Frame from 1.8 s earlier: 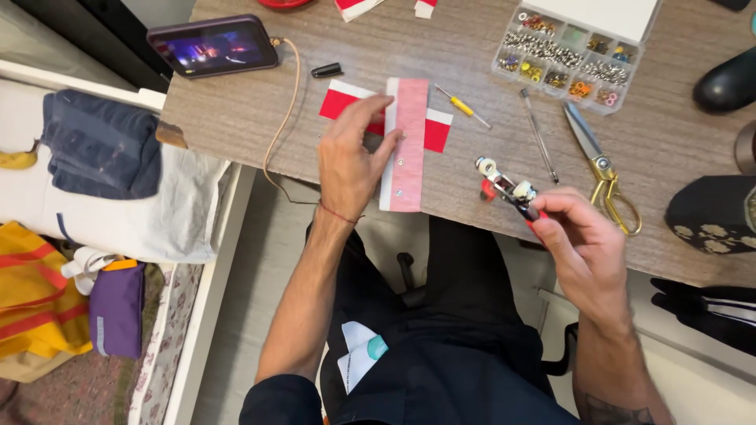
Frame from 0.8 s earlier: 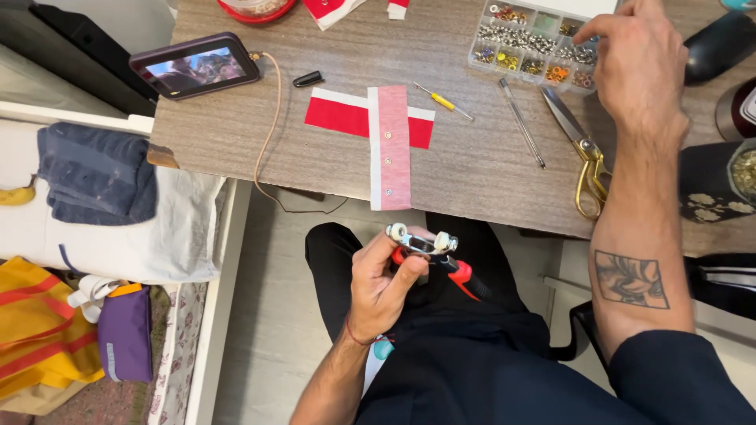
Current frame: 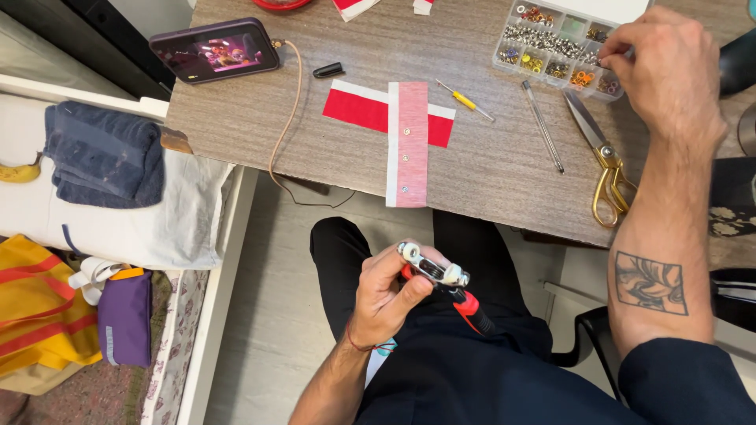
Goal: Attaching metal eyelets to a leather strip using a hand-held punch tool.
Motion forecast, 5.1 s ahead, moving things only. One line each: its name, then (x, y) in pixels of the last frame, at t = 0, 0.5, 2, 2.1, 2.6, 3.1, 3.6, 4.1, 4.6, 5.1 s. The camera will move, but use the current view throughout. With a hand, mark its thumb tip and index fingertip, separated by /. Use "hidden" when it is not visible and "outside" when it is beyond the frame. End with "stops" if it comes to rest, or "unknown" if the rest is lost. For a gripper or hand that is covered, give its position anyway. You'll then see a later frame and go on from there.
red-handled eyelet punch pliers: (442, 281) (442, 301) (446, 262) (448, 262) (450, 265) (451, 259) (452, 265) (449, 260) (451, 261) (447, 270)
left hand: (427, 280)/(442, 264) (429, 302)/(446, 286) (457, 278)/(439, 248) (458, 285)/(443, 249) (458, 287)/(450, 255) (462, 279)/(451, 247) (461, 283)/(457, 265) (465, 269)/(445, 251) (461, 282)/(449, 255) (452, 282)/(442, 257)
right hand: (603, 56)/(609, 52) (621, 63)/(616, 55) (479, 262)/(484, 262) (480, 260)/(486, 259) (482, 268)/(502, 265) (490, 260)/(485, 254) (491, 275)/(491, 245) (476, 269)/(486, 240) (482, 266)/(485, 244) (536, 225)/(538, 202)

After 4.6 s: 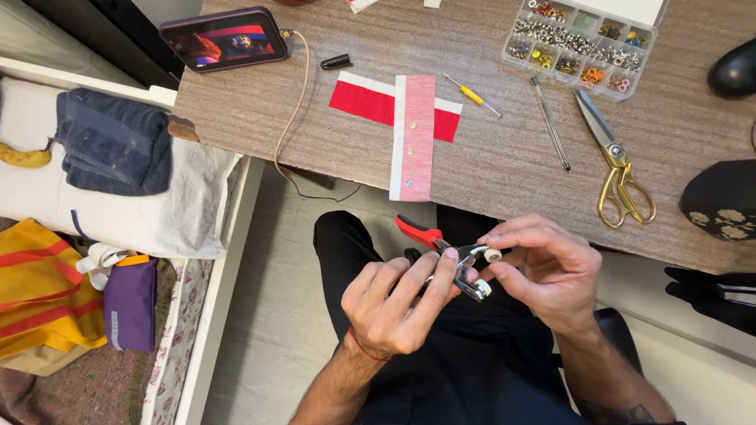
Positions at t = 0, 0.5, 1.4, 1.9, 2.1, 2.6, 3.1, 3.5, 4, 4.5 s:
red-handled eyelet punch pliers: (456, 259) (452, 268) (428, 308) (430, 305) (433, 305) (430, 297) (433, 307) (422, 322) (453, 311) (457, 315)
left hand: (465, 280)/(454, 252) (456, 280)/(447, 254) (420, 309)/(427, 293) (423, 306)/(430, 291) (424, 307)/(431, 291) (414, 293)/(429, 285) (408, 276)/(437, 281) (399, 290)/(435, 308) (434, 300)/(434, 296) (447, 302)/(442, 293)
right hand: (487, 265)/(491, 243) (544, 224)/(547, 201) (569, 27)/(558, 21) (567, 33)/(556, 27) (565, 30)/(559, 26) (571, 12)/(575, 12) (471, 196)/(479, 194) (444, 287)/(428, 278) (445, 292)/(450, 279) (449, 295)/(437, 283)

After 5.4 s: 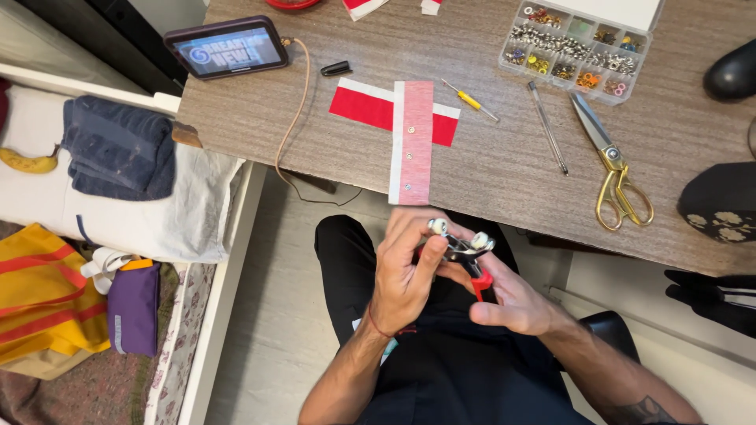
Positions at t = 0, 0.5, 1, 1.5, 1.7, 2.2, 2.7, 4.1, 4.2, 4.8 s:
red and white strip with metal eyelets: (411, 143) (411, 143) (403, 145) (387, 198) (390, 204) (379, 221) (398, 237) (404, 269) (404, 269) (409, 303)
red-handled eyelet punch pliers: (463, 253) (488, 225) (496, 216) (488, 218) (498, 210) (473, 244) (455, 264) (466, 266) (466, 266) (476, 278)
left hand: (446, 233)/(462, 231) (457, 204)/(440, 151) (370, 164)/(382, 157) (326, 189)/(344, 193) (312, 206)/(343, 186) (400, 223)/(391, 232) (433, 239)/(404, 223) (455, 256)/(420, 263) (457, 258)/(420, 264) (474, 292)/(440, 291)
right hand: (475, 312)/(452, 226) (470, 269)/(449, 220) (485, 266)/(455, 213) (499, 292)/(436, 209) (504, 285)/(442, 198) (453, 305)/(432, 238) (421, 279)/(434, 228) (429, 272)/(441, 252) (430, 272)/(441, 252) (439, 272)/(442, 270)

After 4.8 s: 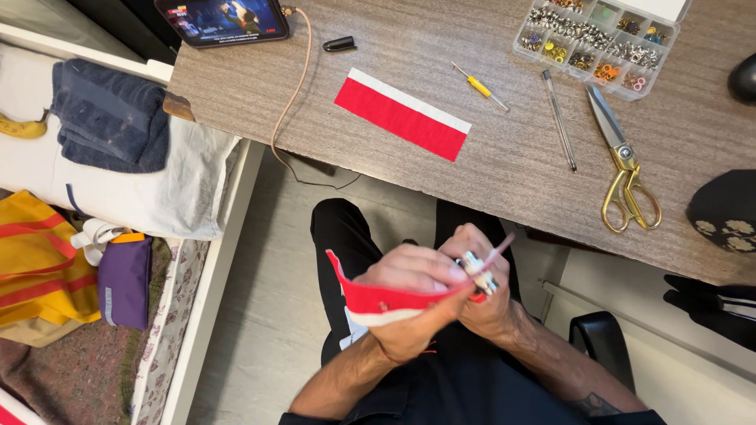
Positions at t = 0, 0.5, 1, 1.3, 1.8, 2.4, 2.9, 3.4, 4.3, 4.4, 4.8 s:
red and white strip with metal eyelets: (408, 301) (431, 359) (430, 358) (425, 354) (430, 290) (428, 254) (427, 267) (431, 243) (375, 225) (379, 226) (383, 226)
red-handled eyelet punch pliers: (477, 276) (487, 305) (486, 304) (483, 299) (475, 276) (472, 259) (466, 269) (465, 245) (450, 248) (453, 246) (461, 242)
left hand: (476, 293)/(441, 291) (466, 356)/(464, 345) (465, 357)/(463, 346) (475, 358)/(461, 339) (518, 314)/(472, 220) (501, 254)/(478, 239) (420, 295)/(476, 290) (477, 319)/(466, 189) (388, 218)/(369, 204) (392, 217)/(372, 205) (421, 231)/(398, 222)
right hand: (440, 268)/(442, 265) (456, 276)/(450, 281) (458, 276)/(451, 284) (458, 274)/(453, 286) (433, 275)/(456, 291) (412, 265)/(435, 273) (416, 272)/(436, 276) (425, 258)/(442, 260) (423, 264)/(407, 220) (425, 262)/(412, 216) (438, 260)/(421, 208)

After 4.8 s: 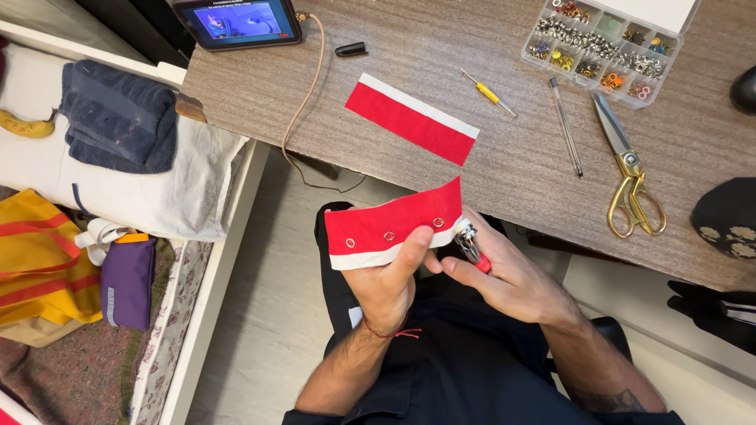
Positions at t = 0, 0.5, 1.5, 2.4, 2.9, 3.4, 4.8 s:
red and white strip with metal eyelets: (393, 227) (391, 237) (436, 338) (411, 248) (411, 264) (400, 263) (429, 328)
red-handled eyelet punch pliers: (469, 244) (473, 235) (515, 251) (472, 270) (473, 273) (471, 276) (500, 272)
left hand: (430, 232)/(408, 223) (434, 234)/(404, 225) (433, 318)/(442, 316) (448, 257)/(421, 241) (460, 249)/(431, 250) (474, 254)/(452, 243) (521, 318)/(477, 279)
right hand: (447, 261)/(430, 210) (492, 241)/(449, 225) (495, 268)/(486, 216) (462, 285)/(450, 225) (465, 298)/(468, 264) (447, 283)/(481, 276) (513, 258)/(502, 263)

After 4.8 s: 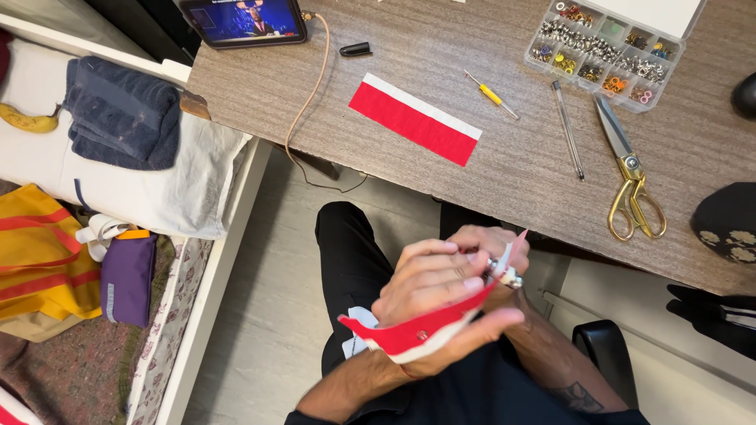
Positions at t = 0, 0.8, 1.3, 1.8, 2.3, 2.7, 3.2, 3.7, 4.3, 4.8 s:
red and white strip with metal eyelets: (431, 327) (463, 301) (454, 256) (404, 256) (394, 227) (417, 221) (452, 224) (468, 238) (489, 243) (484, 239)
red-handled eyelet punch pliers: (501, 273) (510, 283) (500, 246) (477, 261) (519, 239) (527, 232) (525, 240) (497, 276) (486, 287) (494, 273)
left hand: (523, 318)/(480, 278) (534, 337)/(494, 295) (517, 302)/(486, 233) (440, 241)/(446, 225) (417, 229)/(404, 215) (454, 250)/(443, 233) (449, 234)/(442, 230) (469, 245)/(465, 234) (473, 260)/(466, 245) (478, 256)/(469, 241)
right hand: (514, 259)/(503, 264) (491, 253)/(501, 271) (438, 264)/(445, 276) (427, 258)/(432, 233) (468, 257)/(469, 221) (469, 265)/(484, 243) (464, 266)/(486, 217) (445, 288)/(457, 236) (465, 261)/(492, 232) (452, 262)/(468, 233)

